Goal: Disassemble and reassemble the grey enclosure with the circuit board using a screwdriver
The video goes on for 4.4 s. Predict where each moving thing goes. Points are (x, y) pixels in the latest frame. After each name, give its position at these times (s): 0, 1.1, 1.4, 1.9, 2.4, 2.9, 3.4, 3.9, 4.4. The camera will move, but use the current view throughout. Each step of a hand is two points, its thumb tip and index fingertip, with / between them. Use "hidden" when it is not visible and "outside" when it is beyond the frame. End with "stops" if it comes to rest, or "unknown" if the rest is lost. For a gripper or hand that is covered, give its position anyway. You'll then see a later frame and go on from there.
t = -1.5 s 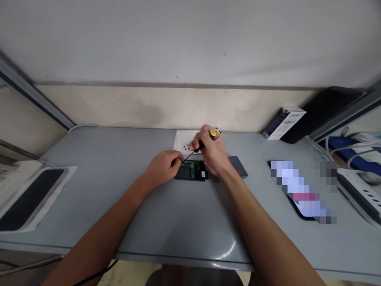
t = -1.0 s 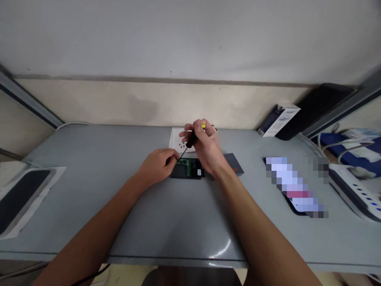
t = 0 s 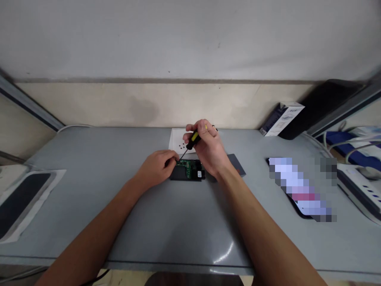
black and yellow screwdriver: (190, 145) (235, 166) (220, 175) (219, 162) (217, 145) (207, 146) (213, 145) (217, 150) (215, 152)
grey enclosure base with green circuit board: (188, 170) (190, 170) (190, 171) (199, 173) (204, 173) (203, 170) (200, 168) stops
grey enclosure cover with red lettering: (231, 165) (223, 165) (210, 174) (202, 172) (205, 172) (204, 168) (201, 163) (199, 159) (202, 158)
tiny black screw: hidden hidden hidden hidden hidden (184, 146) (184, 144) (182, 155) (185, 161)
left hand: (173, 159)/(179, 163) (175, 178)/(178, 156) (177, 179)/(181, 159) (188, 185)/(189, 157) (193, 181)/(191, 166) (188, 167)/(188, 166) (186, 159)/(178, 174) (182, 152)/(176, 170) (181, 164)/(188, 161)
right hand: (198, 117)/(196, 131) (220, 178)/(215, 156) (208, 188)/(200, 161) (197, 165)/(192, 154) (235, 126)/(222, 143) (215, 135)/(210, 145) (228, 130)/(218, 142) (233, 133)/(228, 144) (226, 134)/(223, 147)

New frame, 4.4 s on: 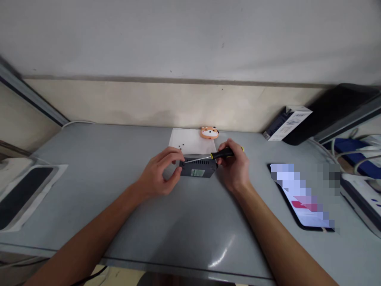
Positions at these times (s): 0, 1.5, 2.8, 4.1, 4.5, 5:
black and yellow screwdriver: (214, 156) (241, 145) (236, 155) (207, 148) (227, 142) (227, 143)
grey enclosure base with green circuit board: (198, 171) (206, 169) (207, 170) (198, 169) (206, 173) (206, 173)
grey enclosure cover with red lettering: (199, 162) (206, 165) (208, 166) (198, 161) (206, 170) (205, 176)
left hand: (178, 166)/(185, 164) (200, 162)/(201, 164) (206, 164)/(213, 166) (189, 172)/(193, 161) (200, 166)/(197, 162) (200, 179)/(201, 161)
right hand: (226, 138)/(222, 151) (251, 139)/(252, 143) (250, 143)/(251, 147) (213, 142)/(210, 147) (248, 130)/(233, 141) (247, 130)/(235, 141)

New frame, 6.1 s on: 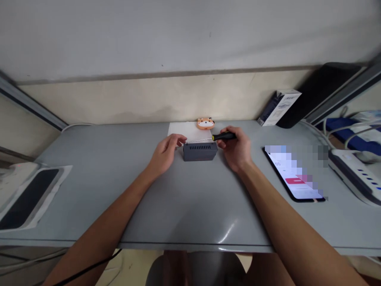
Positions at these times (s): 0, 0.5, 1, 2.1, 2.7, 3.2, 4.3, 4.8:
black and yellow screwdriver: (214, 137) (214, 138) (216, 136) (216, 132) (230, 138) (231, 138) (229, 138) (237, 142)
tiny black screw: hidden hidden hidden (190, 131) (204, 144) (204, 144) hidden hidden
left hand: (178, 133)/(186, 142) (181, 143)/(186, 145) (176, 151)/(188, 149) (188, 154)/(197, 149) (193, 152)/(200, 145) (194, 152)/(201, 146) (197, 155)/(206, 148) (187, 147)/(184, 146)
right hand: (228, 127)/(228, 131) (227, 127)/(226, 132) (228, 124)/(228, 130) (230, 124)/(226, 129) (244, 127)/(244, 131) (243, 128)/(244, 132) (242, 127)/(244, 132) (252, 126)/(253, 132)

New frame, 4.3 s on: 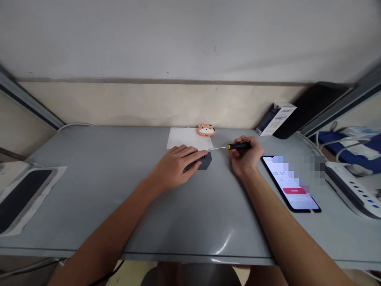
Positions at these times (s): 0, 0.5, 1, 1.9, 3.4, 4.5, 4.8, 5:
black and yellow screwdriver: (230, 146) (237, 151) (226, 169) (228, 170) (214, 170) (217, 152) (220, 149) (220, 150)
left hand: (198, 162)/(207, 154) (189, 153)/(185, 151) (186, 150)/(187, 154) (181, 149)/(188, 146) (181, 149)/(189, 151) (192, 158)/(191, 163) (182, 137)/(180, 141) (186, 138)/(183, 141)
right hand: (242, 136)/(244, 141) (252, 135)/(253, 141) (230, 151)/(233, 170) (235, 154)/(236, 171) (223, 152)/(220, 169) (240, 137)/(230, 146) (240, 138)/(231, 144) (241, 139)/(233, 144)

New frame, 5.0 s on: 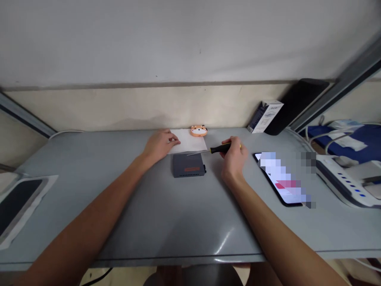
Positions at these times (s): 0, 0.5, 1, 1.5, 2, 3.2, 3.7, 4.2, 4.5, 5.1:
black and yellow screwdriver: (213, 150) (215, 150) (215, 151) (215, 151) (217, 150) (211, 154) (205, 167) (209, 166) (214, 159) (218, 153)
grey enclosure base with green circuit board: (189, 166) (189, 166) (189, 166) (189, 166) (189, 166) (173, 174) stops
grey enclosure cover with red lettering: (189, 165) (189, 165) (189, 165) (189, 165) (189, 165) (174, 173) stops
left hand: (179, 140)/(177, 143) (169, 144)/(171, 147) (164, 152)/(175, 153) (164, 152)/(175, 148) (180, 167)/(183, 158) (176, 162)/(181, 158) (177, 162)/(183, 159) (180, 163)/(183, 167) (189, 176)/(190, 175) (169, 137)/(171, 141)
right hand: (231, 138)/(224, 143) (233, 137)/(226, 143) (233, 137)/(226, 144) (233, 138)/(226, 144) (235, 138)/(229, 143) (224, 138)/(219, 149) (213, 147)/(212, 159) (216, 144)/(215, 158) (228, 138)/(223, 149) (233, 139)/(230, 144)

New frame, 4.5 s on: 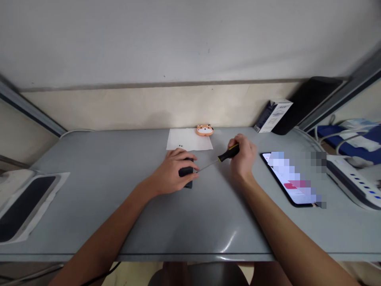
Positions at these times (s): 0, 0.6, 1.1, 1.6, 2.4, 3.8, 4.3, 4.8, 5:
black and yellow screwdriver: (221, 158) (225, 152) (225, 152) (228, 150) (227, 164) (241, 157) (211, 168) (207, 164) (214, 160)
grey enclosure base with green circuit board: (182, 173) (180, 172) (180, 172) (180, 172) (192, 167) (198, 166) (194, 167) (192, 165) (188, 165)
grey enclosure cover with red lettering: (183, 172) (181, 170) (181, 170) (181, 170) (193, 166) (200, 165) (203, 164) (203, 163) (210, 164)
left hand: (197, 175)/(197, 174) (176, 136)/(177, 140) (179, 140)/(180, 143) (178, 145)/(180, 145) (194, 179)/(189, 152) (199, 175)/(200, 156) (197, 181)/(200, 154) (194, 178)/(199, 153) (189, 176)/(198, 154)
right hand: (236, 137)/(231, 148) (241, 138)/(237, 143) (241, 137)/(238, 143) (246, 135)/(242, 141) (232, 141)/(236, 156) (260, 142)/(251, 157) (220, 149)/(221, 166) (218, 146)/(220, 161) (227, 142)/(227, 158)

